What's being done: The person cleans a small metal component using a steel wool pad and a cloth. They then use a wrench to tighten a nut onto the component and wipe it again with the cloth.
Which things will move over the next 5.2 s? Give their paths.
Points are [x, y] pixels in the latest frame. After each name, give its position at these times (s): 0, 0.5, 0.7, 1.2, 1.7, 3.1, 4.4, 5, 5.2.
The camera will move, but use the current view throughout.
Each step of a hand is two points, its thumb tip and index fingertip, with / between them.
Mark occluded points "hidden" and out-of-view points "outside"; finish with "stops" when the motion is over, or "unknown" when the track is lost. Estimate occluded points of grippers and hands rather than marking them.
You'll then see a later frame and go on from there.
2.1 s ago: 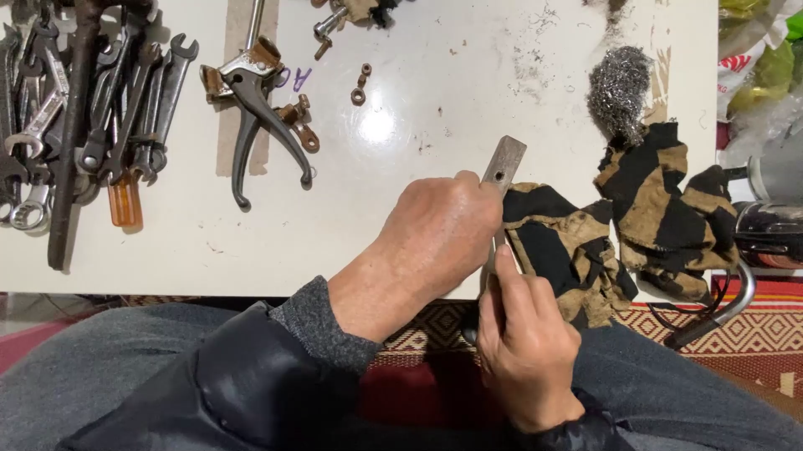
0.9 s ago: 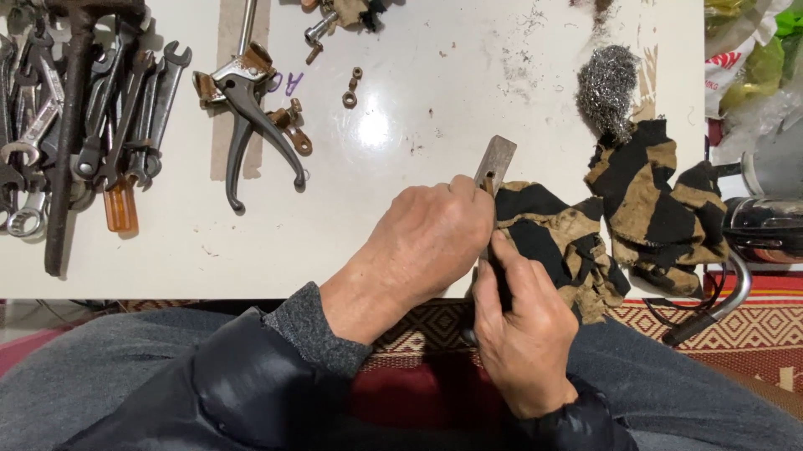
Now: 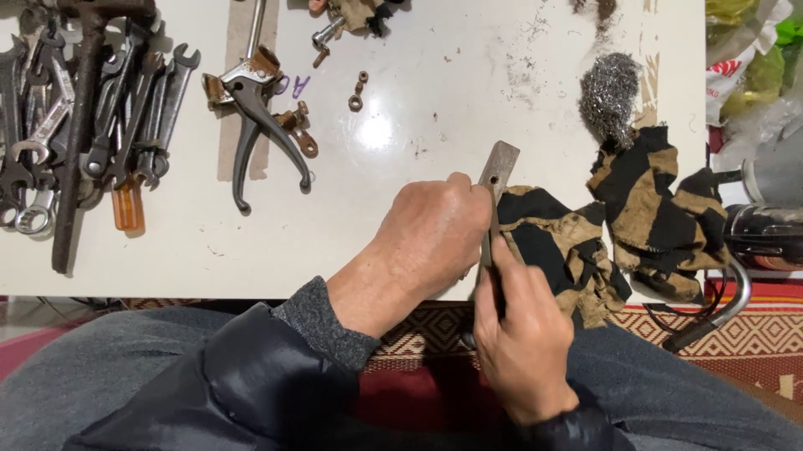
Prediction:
flat grey metal bar with two holes: [491, 190] [491, 190] [491, 190] [491, 190] [491, 190] [483, 209] [507, 144] [436, 206] [436, 205]
slim rusty metal file: [493, 263] [496, 270] [498, 255] [495, 267] [493, 261] [498, 252] [560, 195] [478, 247] [487, 256]
small rusty screw: hidden hidden hidden hidden hidden [459, 167] [431, 129] [417, 186] [413, 201]
left hand: [463, 214]/[464, 224] [464, 211]/[463, 224] [471, 210]/[464, 226] [468, 205]/[463, 225] [476, 209]/[466, 225] [445, 174]/[425, 199] [421, 140]/[410, 158] [405, 209]/[392, 222] [397, 204]/[381, 223]
right hand: [484, 272]/[494, 243] [487, 280]/[496, 255] [484, 270]/[498, 243] [483, 278]/[494, 254] [482, 269]/[493, 241] [448, 258]/[526, 208] [503, 208]/[547, 168] [437, 265]/[481, 218] [441, 272]/[489, 226]

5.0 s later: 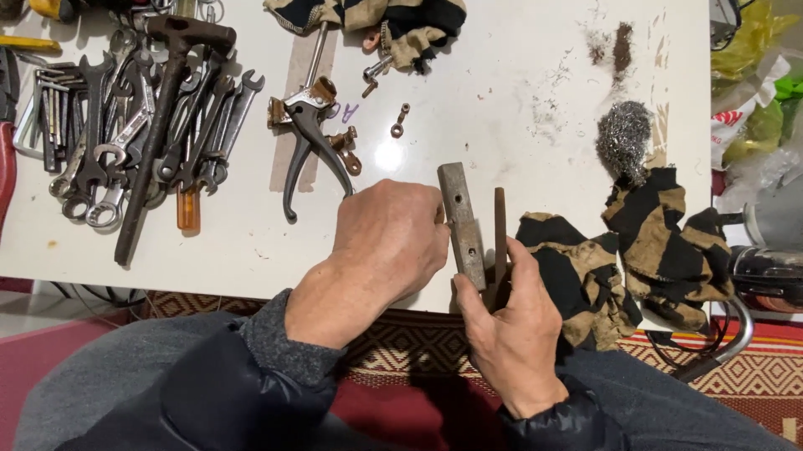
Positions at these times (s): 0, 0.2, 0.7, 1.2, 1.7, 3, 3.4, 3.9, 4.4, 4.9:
flat grey metal bar with two holes: [463, 225] [463, 225] [434, 234] stops
slim rusty metal file: [501, 266] [508, 274] [469, 276] [481, 265] [461, 271] [468, 288] [525, 271] [546, 242] [538, 236] [533, 237]
small rusty screw: [448, 207] [443, 220] [423, 208] [422, 225] [426, 225] [432, 219] [444, 213] [457, 197] [468, 189] [469, 196]
left hand: [435, 226]/[422, 238] [428, 222]/[412, 238] [412, 211]/[398, 227] [412, 227]/[404, 239] [417, 228]/[408, 238] [427, 222]/[438, 219] [440, 218]/[450, 209] [451, 200]/[467, 192] [460, 188]/[474, 190] [462, 190]/[472, 202]
right hand: [461, 280]/[504, 239] [466, 287]/[510, 247] [433, 283]/[477, 243] [474, 277]/[483, 238] [457, 287]/[457, 246] [462, 279]/[454, 250] [519, 273]/[507, 242] [530, 241]/[513, 220] [513, 227]/[496, 186] [510, 230]/[493, 191]

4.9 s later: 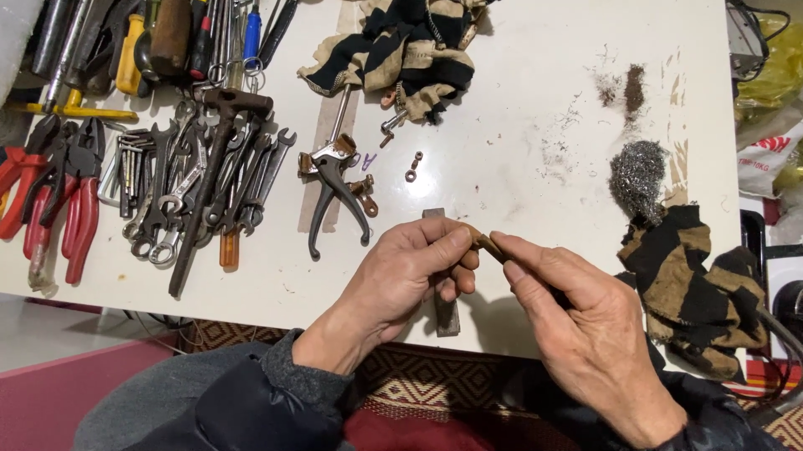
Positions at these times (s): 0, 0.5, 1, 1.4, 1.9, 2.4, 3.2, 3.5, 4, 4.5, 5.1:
slim rusty metal file: [533, 281] [531, 280] [524, 287] [526, 287] [528, 278] [530, 274] [522, 278] stops
small rusty screw: [474, 239] [476, 241] [476, 243] [476, 243] [479, 241] [487, 241] stops
left hand: [467, 234]/[478, 244] [469, 237]/[481, 249] [471, 239]/[480, 250] [474, 238]/[480, 253] [473, 236]/[482, 254] [483, 240]/[488, 254] [486, 246]/[490, 260] [483, 245]/[489, 266] [485, 249]/[489, 264] [483, 254]/[487, 256] [487, 253]/[490, 240]
right hand: [511, 274]/[495, 236] [508, 275]/[491, 238] [499, 278]/[493, 241] [499, 278]/[492, 243] [505, 275]/[497, 243] [512, 272]/[489, 237] [513, 278]/[492, 249] [508, 285]/[489, 253] [507, 281]/[494, 248] stops

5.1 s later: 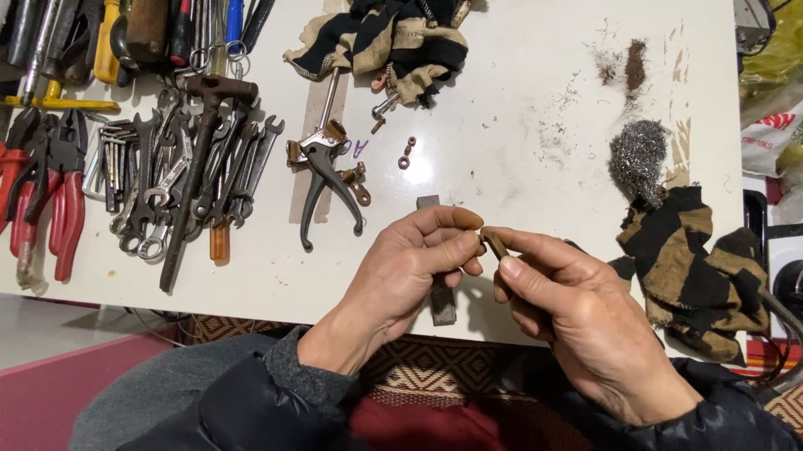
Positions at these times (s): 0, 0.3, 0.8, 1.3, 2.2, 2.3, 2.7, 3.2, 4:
left hand: [479, 240]/[483, 227] [479, 239]/[482, 252] [479, 244]/[482, 251] [476, 241]/[481, 250] [477, 244]/[478, 245] [477, 244]/[478, 245] [477, 246]/[478, 247] [478, 253]/[480, 252] [478, 249]/[484, 251]

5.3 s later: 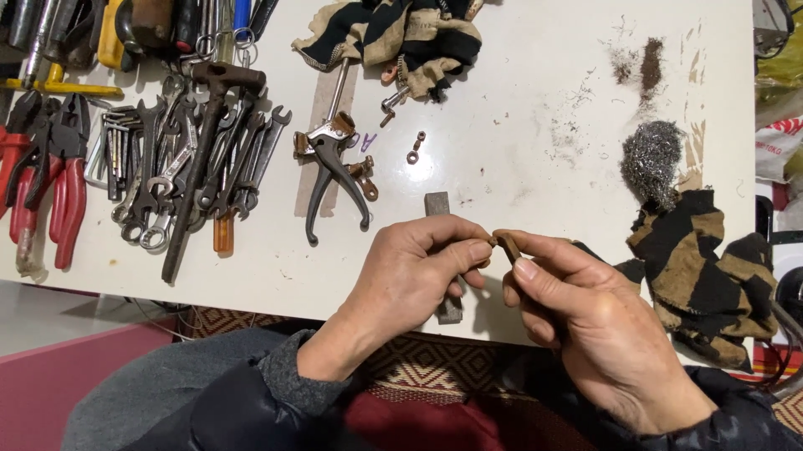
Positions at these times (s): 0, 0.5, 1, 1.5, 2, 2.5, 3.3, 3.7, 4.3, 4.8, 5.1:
left hand: [487, 249]/[497, 251] [485, 246]/[495, 252] [483, 253]/[488, 253] [480, 255]/[487, 258] [479, 253]/[486, 254] [477, 254]/[483, 262] [477, 244]/[482, 248] [481, 246]/[484, 248] [481, 250]/[483, 253] [481, 247]/[485, 248] [475, 237]/[479, 240]
right hand: [517, 268]/[500, 237] [516, 270]/[495, 239] [511, 280]/[495, 248] [511, 280]/[494, 251] [510, 273]/[495, 248] [508, 284]/[492, 254] [515, 268]/[493, 241] [511, 271]/[490, 240] [514, 269]/[492, 246] [511, 270]/[496, 240] [519, 256]/[505, 237]

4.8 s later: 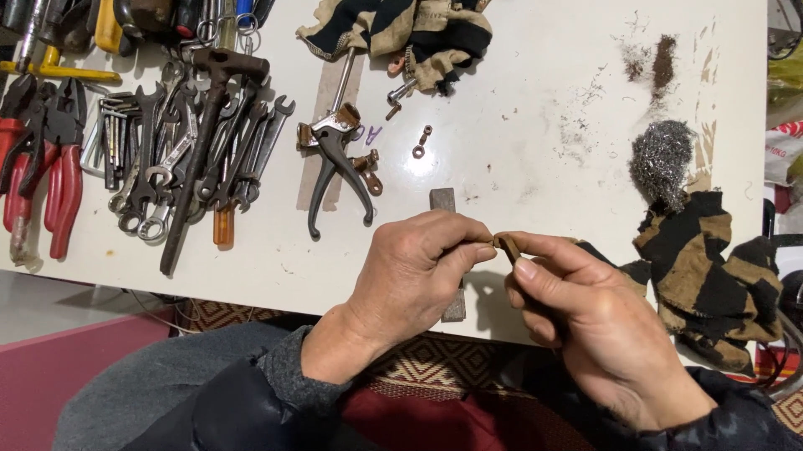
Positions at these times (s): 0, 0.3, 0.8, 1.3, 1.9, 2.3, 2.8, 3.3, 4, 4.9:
slim rusty metal file: [521, 269] [534, 255] [606, 267] [604, 251] stops
small rusty screw: [494, 242] [488, 233] [481, 203] [496, 191] [566, 194] [554, 171] [565, 174] [568, 181] [566, 174] [570, 182]
steel wool pad: [661, 160] [661, 160] [661, 160] [661, 160] [664, 159] [608, 157] [612, 153] [604, 178] [609, 180] [597, 194]
left hand: [488, 245]/[492, 246] [483, 235]/[486, 237] [476, 203]/[479, 200] [487, 194]/[490, 197] [551, 187]/[556, 189] [547, 164]/[557, 182] [556, 175]/[568, 181] [559, 181]/[568, 194] [555, 171]/[560, 201] [562, 178]/[566, 204]
right hand: [517, 268]/[502, 238] [525, 254]/[511, 235] [525, 248]/[500, 247] [536, 236]/[510, 224] [646, 174]/[662, 137] [636, 213]/[630, 122] [607, 193]/[615, 123] [595, 197]/[598, 159] [627, 184]/[615, 141] [595, 193]/[590, 178]

